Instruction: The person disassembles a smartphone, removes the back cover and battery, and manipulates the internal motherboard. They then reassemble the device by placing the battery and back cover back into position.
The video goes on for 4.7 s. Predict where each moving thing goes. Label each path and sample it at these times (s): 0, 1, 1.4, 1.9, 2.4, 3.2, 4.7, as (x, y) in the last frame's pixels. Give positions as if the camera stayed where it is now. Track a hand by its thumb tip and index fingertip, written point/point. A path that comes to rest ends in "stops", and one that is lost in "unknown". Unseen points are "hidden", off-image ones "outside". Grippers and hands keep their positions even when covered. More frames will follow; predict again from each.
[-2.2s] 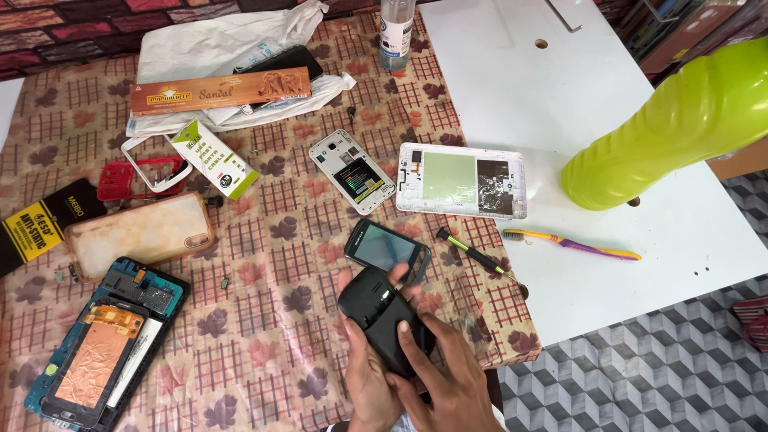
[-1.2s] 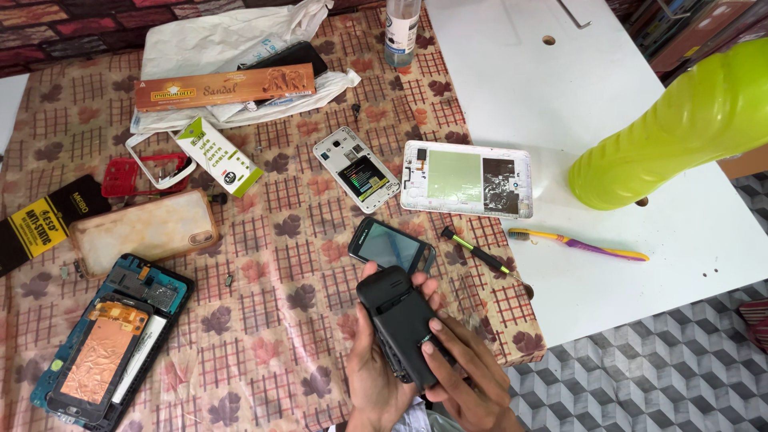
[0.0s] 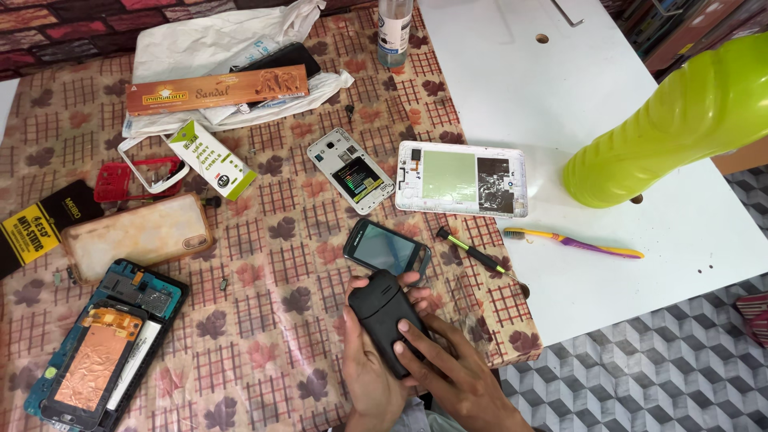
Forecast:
black phone body with blue circuit board: (385, 314) (409, 313) (400, 310) (397, 334) (408, 330) (421, 346) (413, 322)
left hand: (339, 308)/(370, 279) (404, 313)/(382, 283) (388, 310)/(371, 299) (399, 341)/(380, 316) (421, 342)/(406, 321) (424, 356)/(419, 327) (394, 327)/(383, 303)
right hand: (412, 377)/(399, 345) (450, 320)/(445, 300) (440, 316)/(433, 291) (444, 349)/(439, 314) (455, 327)/(444, 310) (445, 341)/(436, 325) (434, 342)/(446, 283)

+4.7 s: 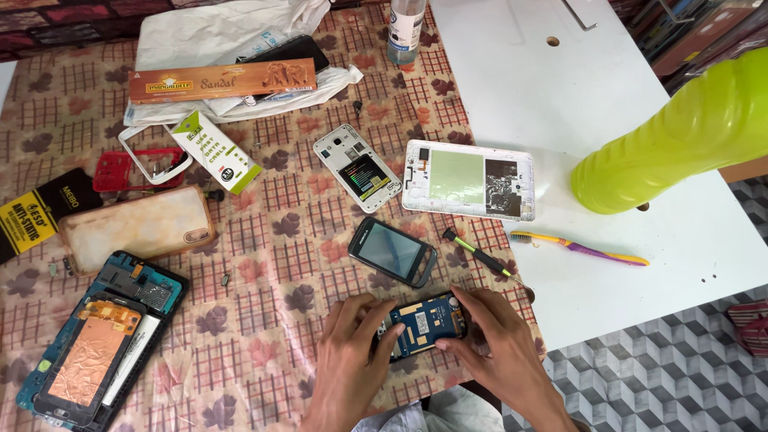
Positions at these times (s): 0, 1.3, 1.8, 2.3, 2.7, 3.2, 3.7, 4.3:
black phone body with blue circuit board: (420, 325) (406, 333) (409, 335) (409, 334) (410, 335) (414, 337) (413, 334) (411, 330)
black phone front screen panel: (394, 252) (406, 283) (414, 328) stops
left hand: (401, 329)/(390, 305) (396, 371)/(350, 280) (396, 371)/(350, 279) (395, 372)/(359, 281) (394, 372)/(359, 282) (393, 375)/(386, 307) (393, 371)/(387, 311) (395, 366)/(388, 310)
right hand: (441, 346)/(455, 286) (424, 315)/(414, 261) (431, 355)/(412, 306) (432, 357)/(413, 309) (432, 359)/(414, 313) (435, 357)/(415, 322) (436, 356)/(419, 323) (433, 349)/(420, 316)

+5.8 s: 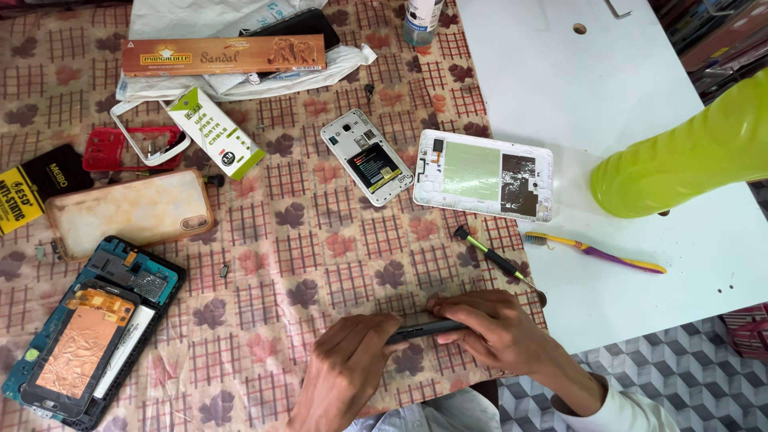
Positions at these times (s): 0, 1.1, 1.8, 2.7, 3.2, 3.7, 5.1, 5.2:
black phone body with blue circuit board: (420, 330) (419, 335) (424, 333) (400, 333) (399, 338) (412, 350) (420, 302) (419, 293)
black phone back cover: hidden (435, 335) (440, 332) (445, 328) (445, 272) (448, 253) stops
black phone front screen panel: (422, 325) (419, 324) hidden hidden hidden (412, 344) (420, 296) (420, 288)
left hand: (391, 347)/(392, 320) (394, 347)/(388, 319) (401, 338)/(394, 314) (380, 319)/(380, 304) (382, 338)/(376, 309) (394, 371)/(389, 326) (399, 308)/(391, 270) (393, 299)/(391, 261)
right hand: (440, 339)/(444, 311) (457, 342)/(454, 321) (449, 339)/(446, 319) (431, 358)/(443, 293) (458, 296)/(453, 273) (463, 341)/(443, 325) (429, 336)/(412, 312) (426, 339)/(412, 302)

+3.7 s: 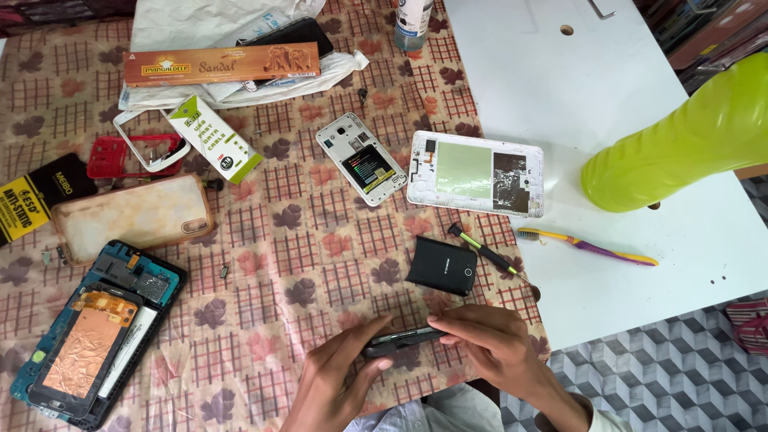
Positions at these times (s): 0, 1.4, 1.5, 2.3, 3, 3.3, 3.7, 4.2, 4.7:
black phone body with blue circuit board: (406, 342) (413, 295) (412, 286) (426, 270) (427, 273) (431, 276) (418, 272) (420, 277) (423, 278)
black phone front screen panel: (406, 336) (413, 289) (413, 281) (426, 267) (428, 277) (432, 278) (419, 274) stops
left hand: (389, 363)/(383, 319) (392, 301)/(385, 265) (386, 293)/(385, 257) (412, 278)/(407, 259) (409, 285)/(411, 256) (392, 287)/(405, 263) (408, 282)/(405, 269) (374, 237)/(415, 238) (380, 247)/(420, 251)
right hand: (456, 333)/(435, 316) (422, 328)/(405, 304) (419, 331)/(404, 294) (452, 276)/(451, 257) (464, 270)/(455, 255) (449, 286)/(444, 245) (434, 290)/(436, 248) (429, 303)/(434, 250) (429, 305)/(428, 260)

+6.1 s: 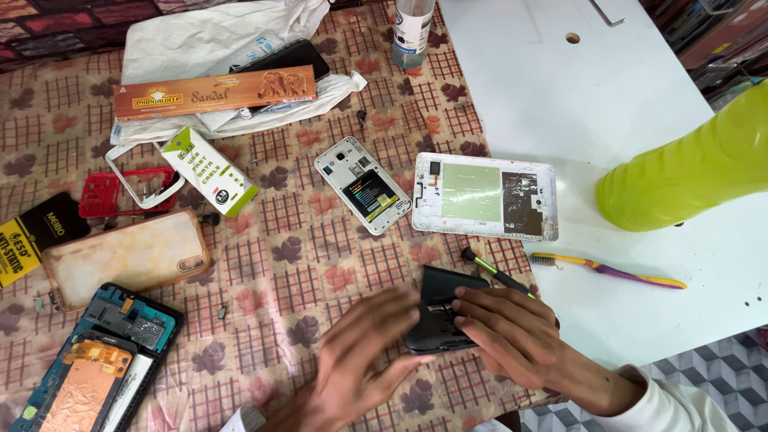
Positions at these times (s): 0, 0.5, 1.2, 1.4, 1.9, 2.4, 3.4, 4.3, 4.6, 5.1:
black phone body with blue circuit board: (440, 328) (431, 309) (432, 311) (431, 311) (433, 311) (430, 314) (423, 319) (436, 301) stops
black phone front screen panel: hidden hidden hidden hidden hidden hidden (424, 314) (438, 297) stops
left hand: (426, 355)/(412, 312) (420, 354)/(407, 268) (405, 361)/(412, 272) (403, 358)/(413, 270) (400, 360)/(412, 276) (418, 347)/(410, 287) (383, 293)/(392, 269) (397, 320)/(396, 259) (395, 317)/(397, 260) (378, 293)/(400, 267)
right hand: (475, 326)/(464, 313) (449, 337)/(445, 314) (436, 353)/(439, 308) (439, 349)/(439, 303) (444, 352)/(429, 325) (448, 343)/(441, 307) (436, 360)/(427, 301) (454, 346)/(436, 294) (454, 344)/(436, 297) (440, 345)/(425, 295)

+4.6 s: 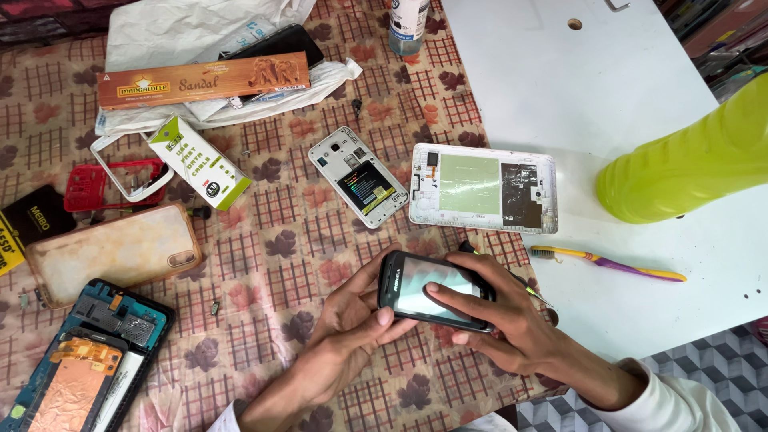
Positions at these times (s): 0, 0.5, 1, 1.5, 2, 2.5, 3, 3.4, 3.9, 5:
black phone body with blue circuit board: (434, 296) (430, 299) (430, 304) (431, 303) (428, 302) (431, 320) (439, 346) (437, 347) (444, 326) (444, 348)
black phone front screen panel: (436, 292) (431, 295) (431, 300) (432, 300) (429, 299) (432, 325) hidden hidden hidden hidden
left hand: (391, 313)/(393, 255) (374, 289)/(397, 262) (372, 288)/(402, 269) (374, 289)/(404, 269) (379, 295)/(399, 265) (407, 335)/(411, 294) (410, 347)/(415, 340) (413, 357)/(416, 348) (439, 384)/(422, 280) (406, 345)/(422, 312)
right hand: (451, 340)/(433, 293) (437, 340)/(422, 290) (435, 342)/(422, 293) (436, 341)/(423, 296) (436, 341)/(417, 299) (445, 332)/(446, 286) (461, 331)/(453, 324) (456, 341)/(450, 326) (458, 346)/(447, 334) (448, 376)/(438, 360)

